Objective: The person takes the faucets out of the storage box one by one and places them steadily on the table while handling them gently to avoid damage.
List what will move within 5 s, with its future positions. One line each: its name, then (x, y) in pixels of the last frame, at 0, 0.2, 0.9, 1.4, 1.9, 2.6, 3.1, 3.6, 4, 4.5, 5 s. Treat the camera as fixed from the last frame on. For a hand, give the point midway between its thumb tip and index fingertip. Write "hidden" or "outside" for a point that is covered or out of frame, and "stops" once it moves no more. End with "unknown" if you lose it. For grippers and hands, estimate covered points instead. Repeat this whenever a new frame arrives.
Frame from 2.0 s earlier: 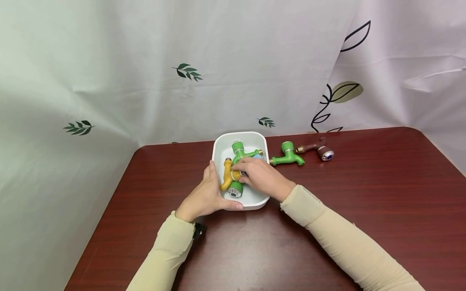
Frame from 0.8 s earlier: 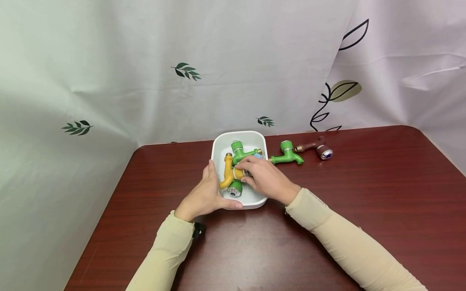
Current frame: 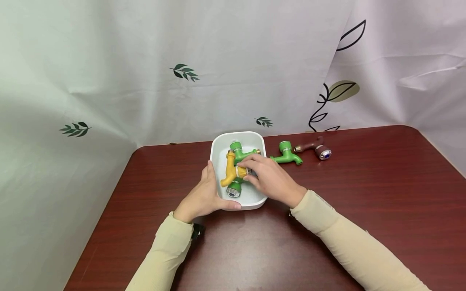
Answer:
yellow faucet: (232, 171) (235, 169) (242, 167) (250, 165) (262, 164) (278, 164) (285, 166) (286, 174) (285, 178) stops
right hand: (238, 173) (240, 172) (249, 170) (257, 168) (269, 169) (287, 170) (295, 172) (295, 180) (293, 184) stops

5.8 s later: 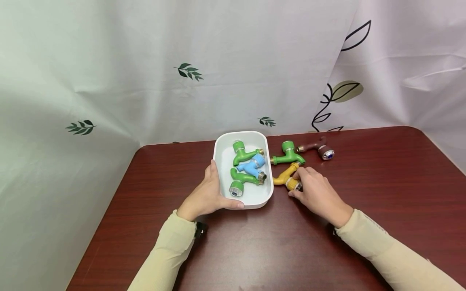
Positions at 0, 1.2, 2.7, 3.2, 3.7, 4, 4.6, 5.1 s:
yellow faucet: (287, 178) (278, 183) stops
right hand: (290, 188) (288, 174) (264, 158) (256, 157) (252, 158) (250, 160) stops

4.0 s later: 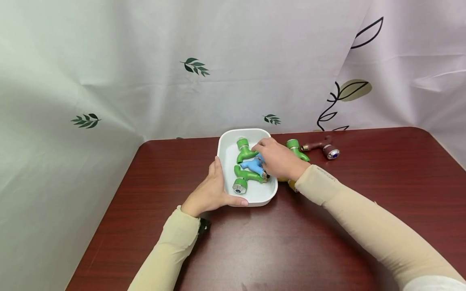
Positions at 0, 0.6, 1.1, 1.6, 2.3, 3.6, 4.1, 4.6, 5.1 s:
blue faucet: (256, 165) (255, 165) (255, 164) (256, 165) (252, 162) (257, 152) (266, 149) (276, 149) (285, 150)
right hand: (255, 157) (253, 159) (253, 160) (253, 161) (251, 159) (257, 151) (267, 148) (276, 146) (286, 149)

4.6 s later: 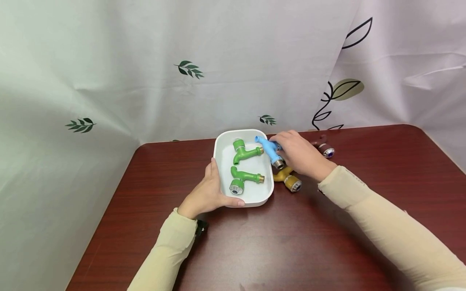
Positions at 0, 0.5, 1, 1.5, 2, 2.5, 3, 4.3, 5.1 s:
blue faucet: (271, 149) (280, 150) (291, 153) (300, 158) (307, 162) (312, 166) stops
right hand: (272, 146) (282, 149) (293, 152) (303, 156) (311, 162) (317, 167) (320, 168) stops

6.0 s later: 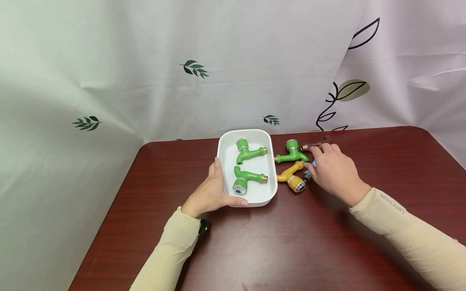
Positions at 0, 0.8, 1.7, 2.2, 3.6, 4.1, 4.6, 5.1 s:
green faucet: (246, 176) (246, 176) (246, 176) (246, 176) (240, 177) (241, 178) (243, 175) (247, 166)
right hand: (309, 158) (276, 163) (252, 177) (242, 182) (233, 194) (234, 193) (236, 184) (243, 169)

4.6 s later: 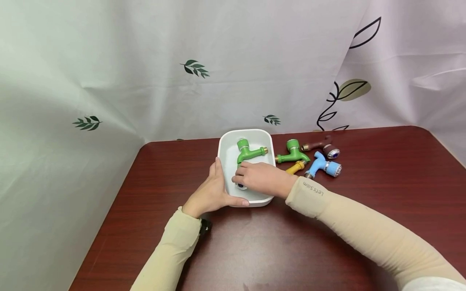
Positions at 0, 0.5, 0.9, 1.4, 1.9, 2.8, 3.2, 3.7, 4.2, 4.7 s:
green faucet: (243, 175) (248, 166) (256, 167) (263, 164) (267, 153) (289, 145) (300, 145) (317, 140) (331, 139) (340, 140)
right hand: (237, 184) (243, 169) (245, 165) (257, 160) (267, 151) (296, 142) (309, 142) (328, 138) (343, 138) (355, 139)

